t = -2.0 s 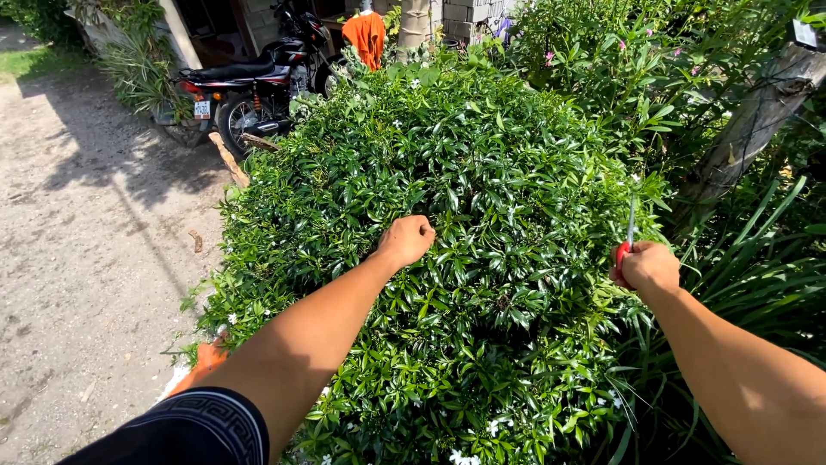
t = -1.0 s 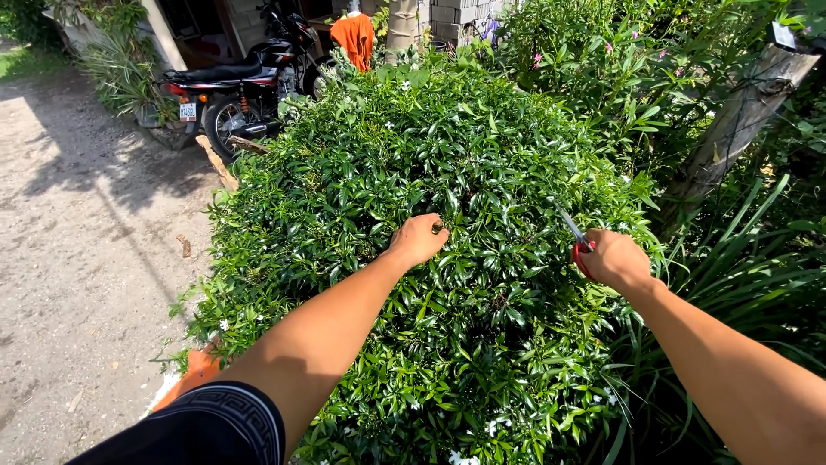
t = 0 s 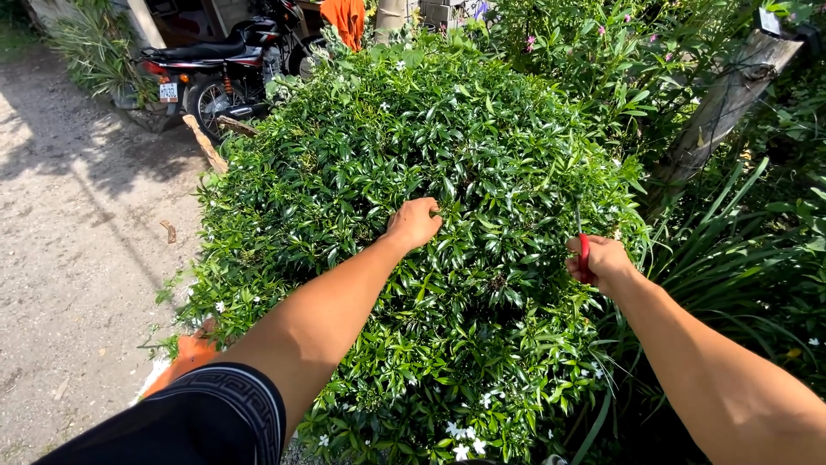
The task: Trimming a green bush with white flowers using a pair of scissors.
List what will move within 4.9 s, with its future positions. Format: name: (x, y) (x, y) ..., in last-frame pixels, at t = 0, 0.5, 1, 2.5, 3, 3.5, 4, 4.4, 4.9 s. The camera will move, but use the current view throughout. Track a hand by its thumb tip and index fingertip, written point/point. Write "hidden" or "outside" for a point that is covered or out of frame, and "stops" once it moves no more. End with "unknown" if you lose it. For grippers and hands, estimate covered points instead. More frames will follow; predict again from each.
red-handled scissors: (582, 239) (573, 218) (607, 235) (518, 187) (515, 170) (513, 170) (515, 169) (498, 166) (514, 144)
left hand: (438, 220)/(436, 211) (436, 218)/(434, 214) (436, 216)/(430, 214) (439, 179)/(441, 156) (441, 178)/(426, 141) (441, 175)/(424, 145) (440, 182)/(441, 183) (442, 185)/(444, 188) (452, 186)/(440, 152)
right hand: (568, 241)/(569, 244) (556, 214)/(561, 219) (583, 232)/(596, 250) (521, 199)/(521, 193) (513, 192)/(533, 172) (516, 181)/(521, 182) (514, 191)/(533, 170) (497, 192)/(515, 172) (509, 169)/(518, 153)

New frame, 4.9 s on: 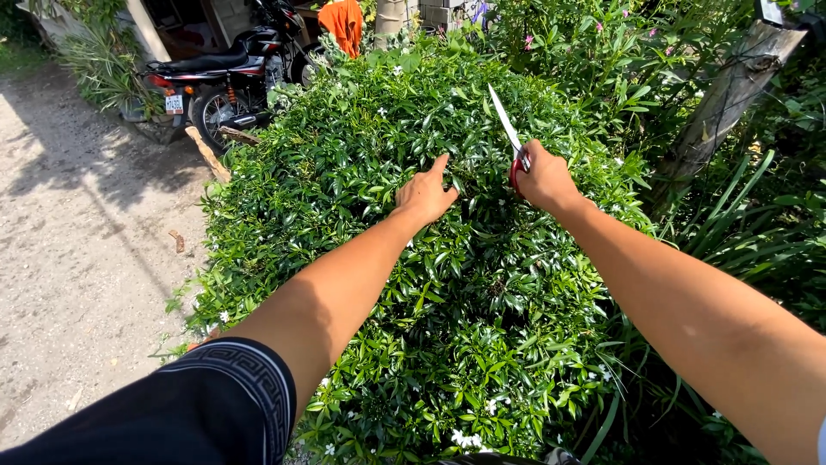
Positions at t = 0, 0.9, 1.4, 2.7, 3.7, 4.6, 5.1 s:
red-handled scissors: (518, 147) (519, 185) (505, 189) (475, 168) (574, 187) (534, 164) (552, 167)
left hand: (455, 191)/(443, 157) (452, 182)/(451, 184) (452, 178)/(452, 170) (430, 146)/(429, 144) (520, 158)/(536, 124) (502, 135)/(505, 134) (476, 135)/(470, 114)
right hand: (513, 174)/(522, 157) (530, 200)/(527, 176) (522, 199)/(516, 187) (483, 185)/(480, 166) (578, 211)/(582, 184) (538, 177)/(539, 165) (555, 180)/(555, 174)

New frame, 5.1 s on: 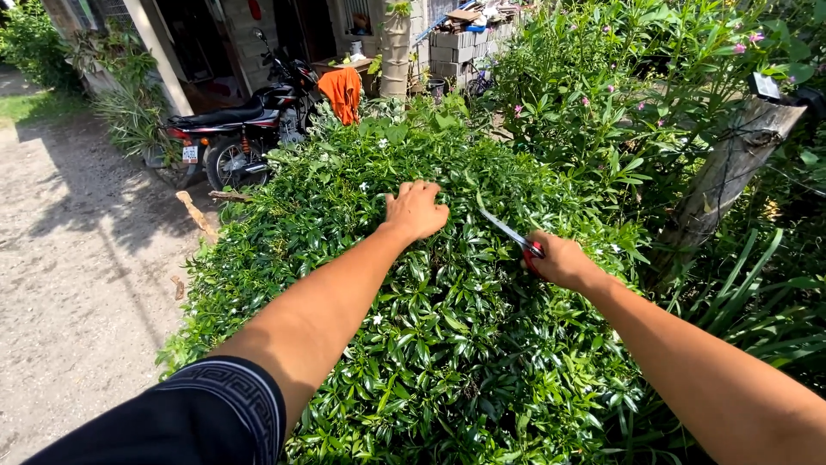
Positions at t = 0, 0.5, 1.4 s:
red-handled scissors: (524, 243) (556, 227) (477, 233)
left hand: (440, 210)/(435, 188) (436, 220)/(438, 216) (425, 210)/(431, 212)
right hand: (526, 257)/(528, 250) (549, 254)/(566, 229) (482, 246)/(479, 231)

